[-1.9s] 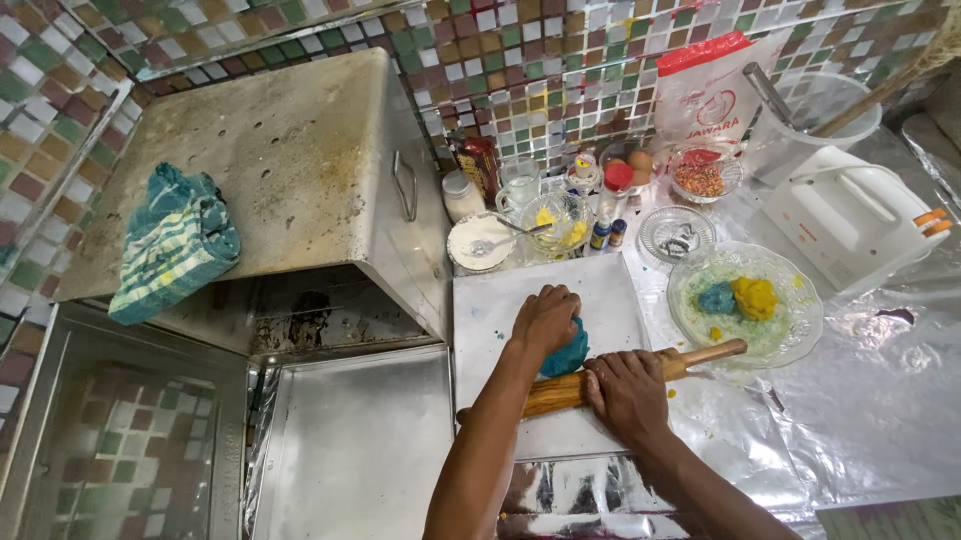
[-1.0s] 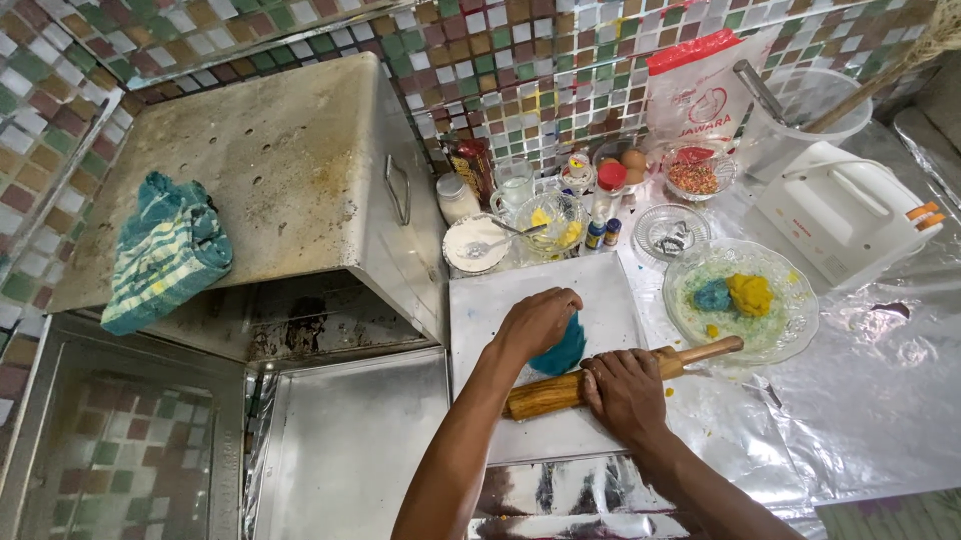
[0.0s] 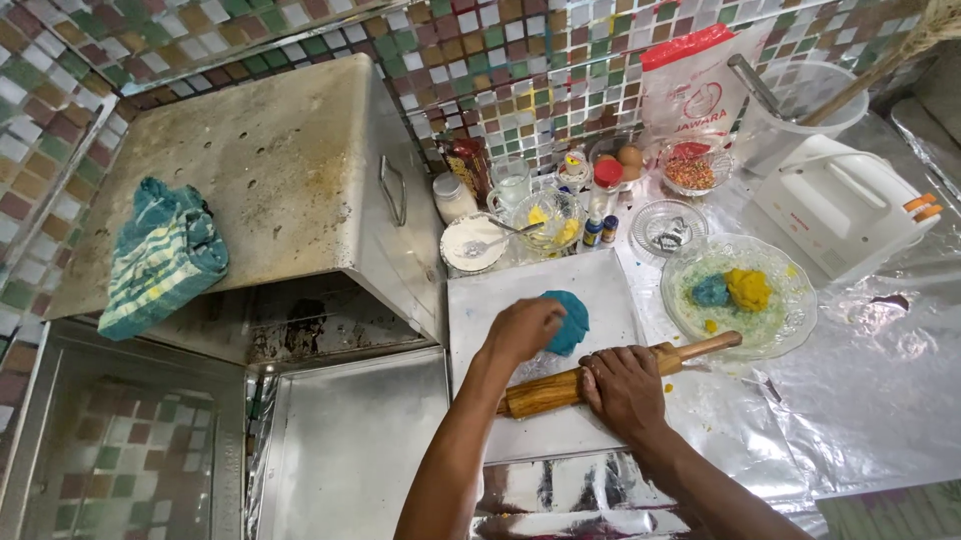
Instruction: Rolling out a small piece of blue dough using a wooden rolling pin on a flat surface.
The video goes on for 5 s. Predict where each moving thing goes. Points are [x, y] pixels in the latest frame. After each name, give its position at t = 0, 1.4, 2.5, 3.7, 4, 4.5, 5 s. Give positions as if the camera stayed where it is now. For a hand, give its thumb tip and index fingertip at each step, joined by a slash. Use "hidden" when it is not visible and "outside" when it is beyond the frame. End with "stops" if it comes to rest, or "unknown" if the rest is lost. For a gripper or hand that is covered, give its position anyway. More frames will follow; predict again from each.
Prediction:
wooden rolling pin: [595, 380] [594, 380] [603, 291] [595, 338] [596, 339] [590, 318] [589, 321]
left hand: [554, 322]/[563, 318] [523, 325]/[506, 301] [518, 294]/[517, 300] [501, 312]/[505, 314] [497, 313]/[500, 317] [491, 294]/[493, 296] [490, 304]/[493, 305]
right hand: [582, 369]/[586, 367] [581, 367]/[586, 366] [585, 268]/[601, 286] [572, 341]/[582, 316] [573, 342]/[581, 316] [574, 285]/[584, 289] [578, 296]/[586, 291]

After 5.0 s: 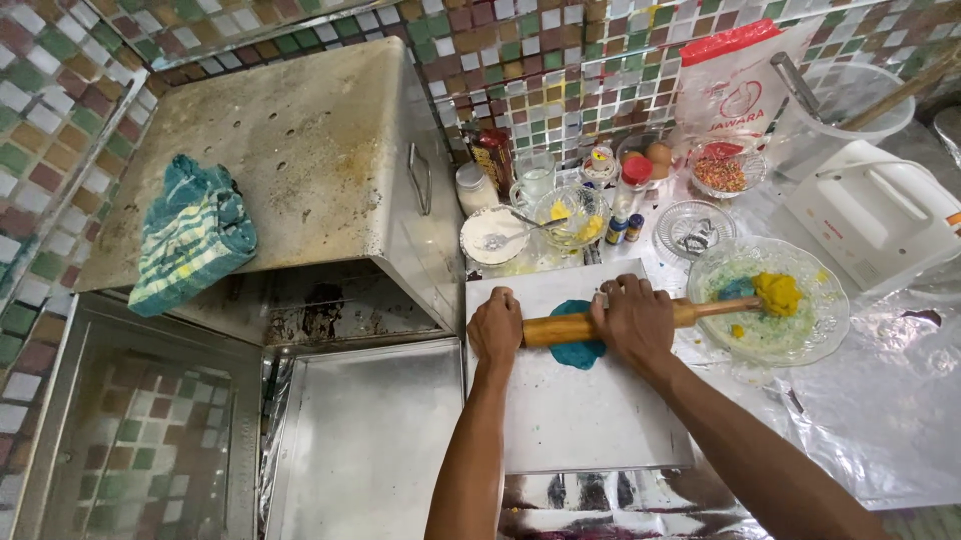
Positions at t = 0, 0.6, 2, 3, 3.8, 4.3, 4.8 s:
wooden rolling pin: [608, 322] [615, 351] [604, 307] [605, 323] [607, 339] [604, 322] [601, 309]
left hand: [508, 299]/[510, 301] [508, 331]/[512, 325] [503, 277]/[507, 277] [503, 299]/[506, 299] [502, 313]/[505, 312] [499, 303]/[504, 304] [496, 289]/[503, 294]
right hand: [598, 296]/[606, 292] [607, 360]/[610, 326] [580, 272]/[593, 263] [589, 304]/[594, 287] [604, 336]/[609, 324] [647, 292]/[656, 299] [644, 275]/[652, 287]

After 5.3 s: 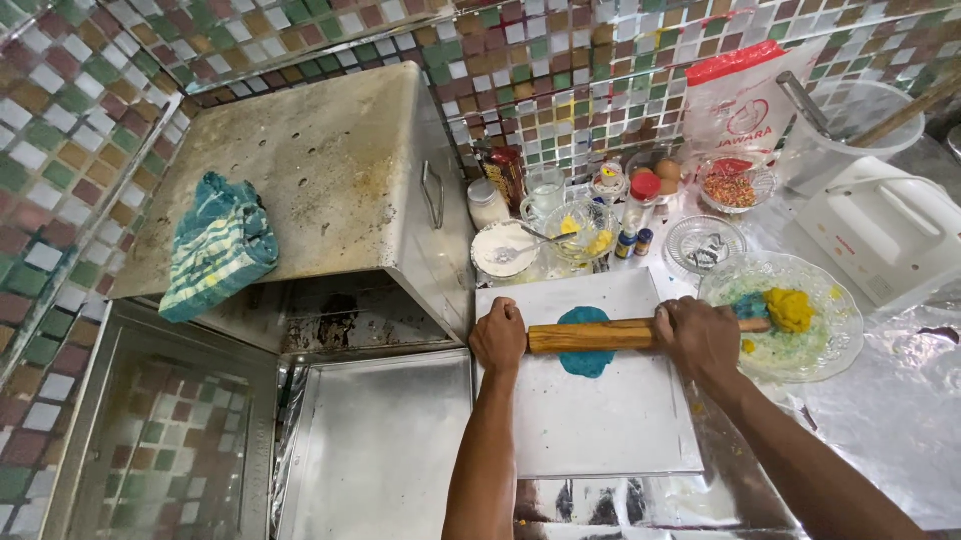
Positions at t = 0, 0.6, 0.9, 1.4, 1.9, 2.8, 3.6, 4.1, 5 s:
left hand: [508, 308]/[513, 310] [510, 314]/[515, 315] [508, 313]/[514, 315] [507, 309]/[515, 313] [508, 308]/[514, 313] [507, 313]/[513, 319] [507, 311]/[514, 318] [506, 306]/[512, 315] [508, 333]/[512, 331]
right hand: [656, 311]/[665, 312] [663, 344]/[663, 331] [656, 321]/[659, 318] [651, 297]/[655, 295] [653, 295]/[654, 294] [659, 320]/[659, 313] [652, 296]/[655, 297] [650, 279]/[653, 281] [664, 336]/[665, 319]

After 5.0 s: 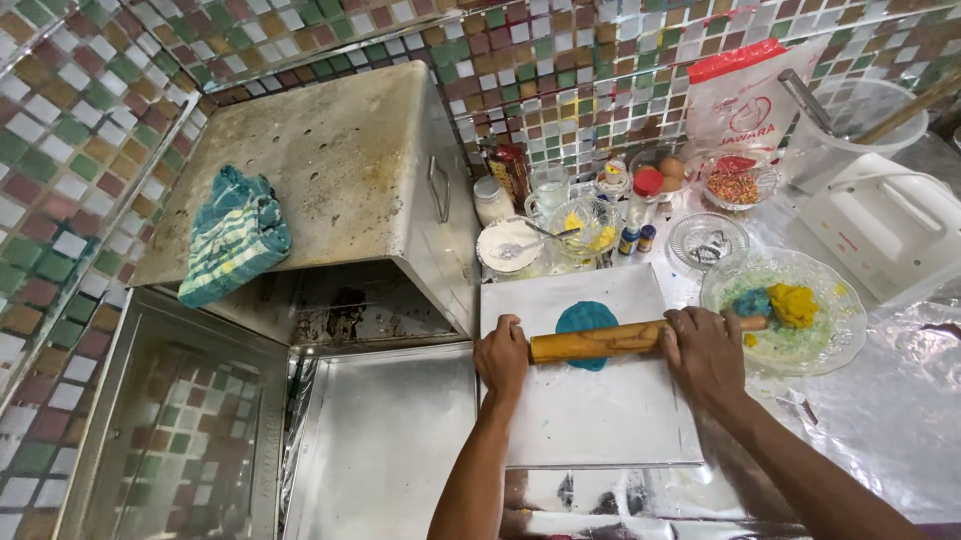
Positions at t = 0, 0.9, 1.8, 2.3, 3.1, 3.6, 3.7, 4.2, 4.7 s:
wooden rolling pin: [614, 341] [611, 325] [610, 315] [611, 323] [613, 332] [612, 328] [611, 327] [609, 319] [610, 318]
left hand: [511, 327]/[515, 326] [514, 310]/[517, 306] [509, 299]/[514, 301] [511, 308]/[515, 310] [514, 318]/[515, 316] [514, 312]/[514, 311] stops
right hand: [665, 331]/[667, 314] [655, 295]/[666, 301] [650, 281]/[658, 270] [657, 294]/[658, 287] [659, 313]/[660, 306] [655, 303]/[660, 303] [655, 298]/[660, 301] [653, 287]/[657, 284] [651, 285]/[654, 283]

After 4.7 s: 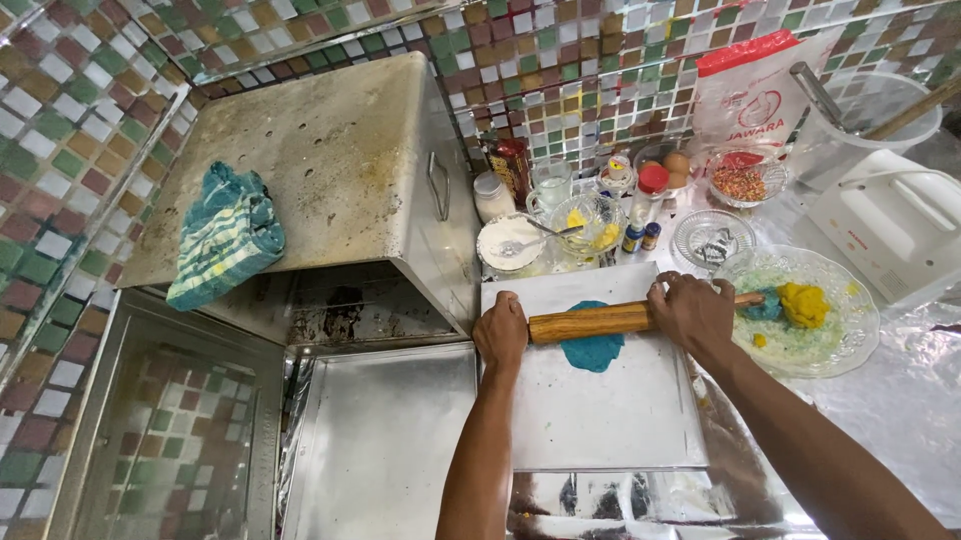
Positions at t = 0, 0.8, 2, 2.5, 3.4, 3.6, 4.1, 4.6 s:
right hand: [655, 285]/[658, 282] [662, 306]/[664, 302] [657, 290]/[667, 300] [655, 283]/[664, 296] [661, 299]/[667, 304] [661, 298]/[668, 303] [658, 286]/[667, 296] [652, 280]/[663, 290]

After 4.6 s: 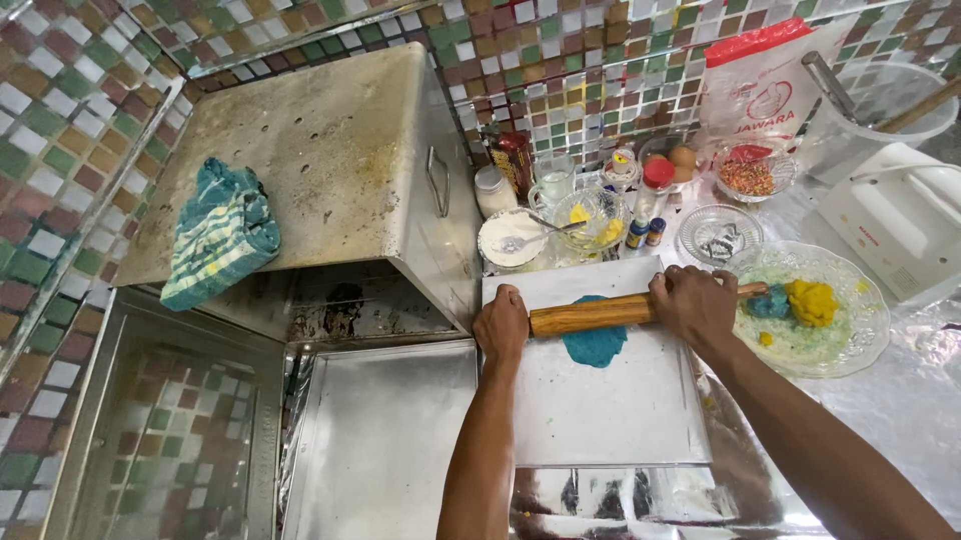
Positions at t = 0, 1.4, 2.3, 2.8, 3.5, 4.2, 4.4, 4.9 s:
right hand: [657, 277]/[668, 288] [663, 297]/[672, 300] [661, 283]/[668, 277] stops

